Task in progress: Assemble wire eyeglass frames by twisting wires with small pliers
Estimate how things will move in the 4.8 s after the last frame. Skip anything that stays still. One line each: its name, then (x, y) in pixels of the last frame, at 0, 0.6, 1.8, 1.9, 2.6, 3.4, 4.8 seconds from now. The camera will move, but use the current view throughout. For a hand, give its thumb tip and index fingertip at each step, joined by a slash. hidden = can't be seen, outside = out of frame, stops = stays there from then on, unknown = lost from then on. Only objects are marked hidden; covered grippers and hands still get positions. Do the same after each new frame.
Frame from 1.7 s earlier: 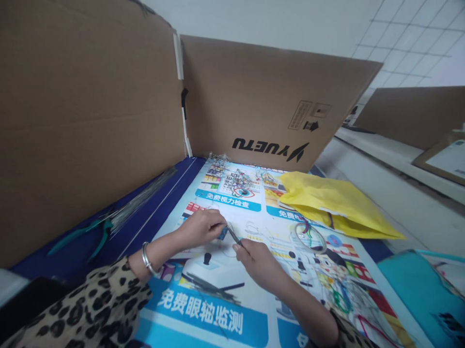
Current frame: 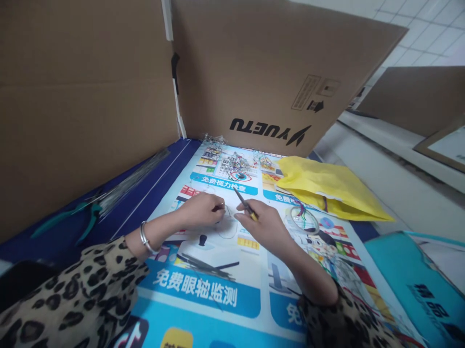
left hand: (221, 212)/(219, 217) (230, 214)/(231, 219) (221, 209)/(217, 210) (222, 210)/(217, 210) (221, 209)/(219, 212) (221, 207)/(221, 209) (227, 211)/(228, 215)

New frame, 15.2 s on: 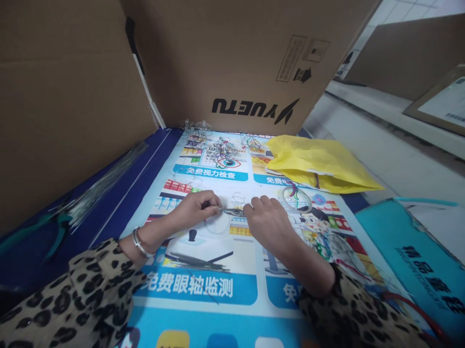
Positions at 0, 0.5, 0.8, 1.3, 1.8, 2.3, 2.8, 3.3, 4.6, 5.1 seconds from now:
small yellow-handled pliers: (240, 213) (238, 213) (238, 213) (240, 218) (208, 246) (204, 247) (204, 244) (209, 240) (219, 243) (219, 243)
thin wire eyeglass frame: (217, 219) (217, 219) (218, 220) (212, 211) (214, 213) (211, 211) (211, 211) (213, 211) (219, 213) (219, 214)
left hand: (217, 210)/(214, 212) (216, 210)/(216, 214) (216, 211)/(219, 215) (213, 203)/(214, 204) (212, 203)/(213, 204) (213, 203)/(213, 205) (213, 202)/(213, 204) (213, 199)/(212, 202) stops
right hand: (252, 214)/(250, 215) (250, 215)/(247, 216) (249, 215)/(247, 216) (251, 218)/(250, 220) (215, 247)/(212, 240) (211, 246)/(210, 240) (211, 244)/(209, 239) (218, 238)/(216, 236) (227, 237)/(224, 236) (228, 236)/(216, 228)

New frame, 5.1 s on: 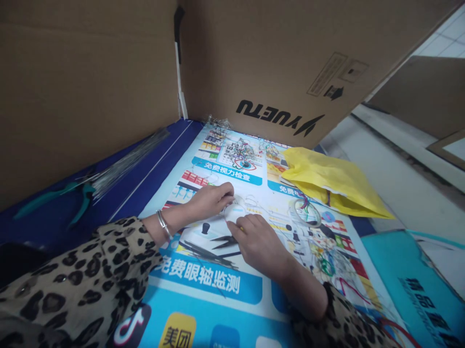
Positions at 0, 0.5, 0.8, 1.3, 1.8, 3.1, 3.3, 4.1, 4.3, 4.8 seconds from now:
small yellow-handled pliers: (230, 241) (237, 240) (245, 236) (239, 246) (251, 238) (246, 230) (246, 237) (243, 240) (251, 221) (246, 213)
thin wire eyeglass frame: (234, 213) (234, 213) (234, 215) (233, 215) (233, 216) (231, 217) (230, 219) (228, 226) stops
left hand: (232, 198)/(231, 199) (232, 198)/(231, 199) (231, 198)/(230, 198) (231, 198)/(230, 198) (231, 198)/(230, 199) (231, 203)/(229, 204) (232, 204)/(231, 205) (237, 213)/(235, 216) (234, 212)/(236, 216) (233, 214)/(238, 216)
right hand: (239, 236)/(228, 226) (243, 235)/(238, 232) (252, 234)/(243, 228) (245, 239)/(231, 231) (257, 232)/(247, 226) (255, 227)/(239, 215) (255, 234)/(238, 224) (252, 240)/(238, 232) (251, 225)/(245, 218) (244, 217)/(244, 219)

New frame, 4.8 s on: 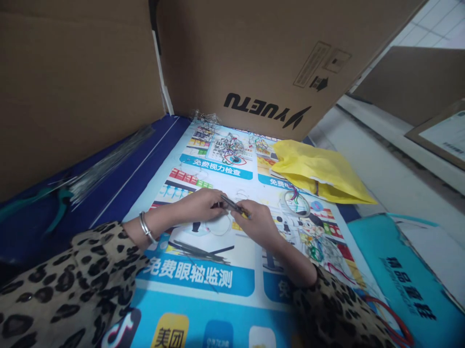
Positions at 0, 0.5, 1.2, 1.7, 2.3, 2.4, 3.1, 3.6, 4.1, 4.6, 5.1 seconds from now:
left hand: (223, 210)/(228, 211) (220, 210)/(226, 213) (227, 206)/(228, 207) (221, 205)/(222, 208) (215, 206)/(222, 208) (216, 207)/(223, 209) (220, 206)/(220, 208) (219, 202)/(221, 205) (219, 204)/(221, 205) (220, 201)/(221, 203) (221, 198)/(219, 200)
right hand: (234, 212)/(234, 214) (233, 214)/(234, 220) (232, 211)/(232, 213) (239, 212)/(237, 211) (237, 221)/(235, 214) (238, 221)/(235, 214) (235, 223)/(234, 214) (236, 221)/(238, 215) (235, 222)/(235, 215) (234, 219)/(236, 214) (231, 220)/(235, 214)

